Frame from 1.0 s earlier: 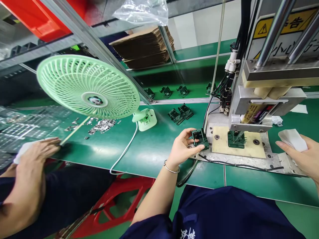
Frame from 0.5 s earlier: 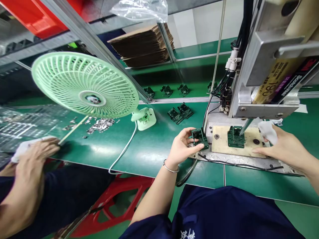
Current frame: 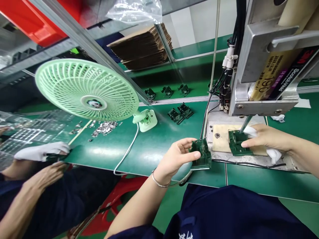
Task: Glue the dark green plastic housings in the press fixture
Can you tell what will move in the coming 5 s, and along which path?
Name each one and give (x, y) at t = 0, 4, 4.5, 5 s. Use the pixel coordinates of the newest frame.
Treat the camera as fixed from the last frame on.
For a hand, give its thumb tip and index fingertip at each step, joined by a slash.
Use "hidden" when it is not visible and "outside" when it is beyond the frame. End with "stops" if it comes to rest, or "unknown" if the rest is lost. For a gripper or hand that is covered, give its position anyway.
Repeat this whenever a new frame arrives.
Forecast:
dark green plastic housing: (200, 154) (237, 137) stops
dark green plastic housing: hidden (192, 139) (200, 137) (200, 136)
white wiping cloth: (263, 143) hidden hidden (296, 132)
left hand: (202, 154)/(199, 143) (194, 141)/(181, 131) (204, 143)/(192, 129) (204, 144)/(193, 129)

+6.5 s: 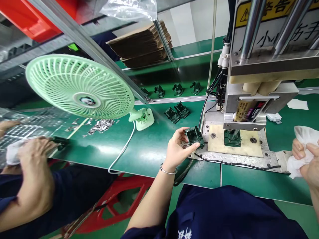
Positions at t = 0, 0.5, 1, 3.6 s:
dark green plastic housing: (232, 138) (232, 138) (232, 138) (287, 184)
dark green plastic housing: (195, 137) (195, 137) (195, 137) (234, 136)
white wiping cloth: (303, 150) (299, 146) (295, 142) (315, 182)
left hand: (198, 144)/(189, 129) (198, 144)/(189, 129) (199, 145)/(189, 129) (236, 150)/(228, 124)

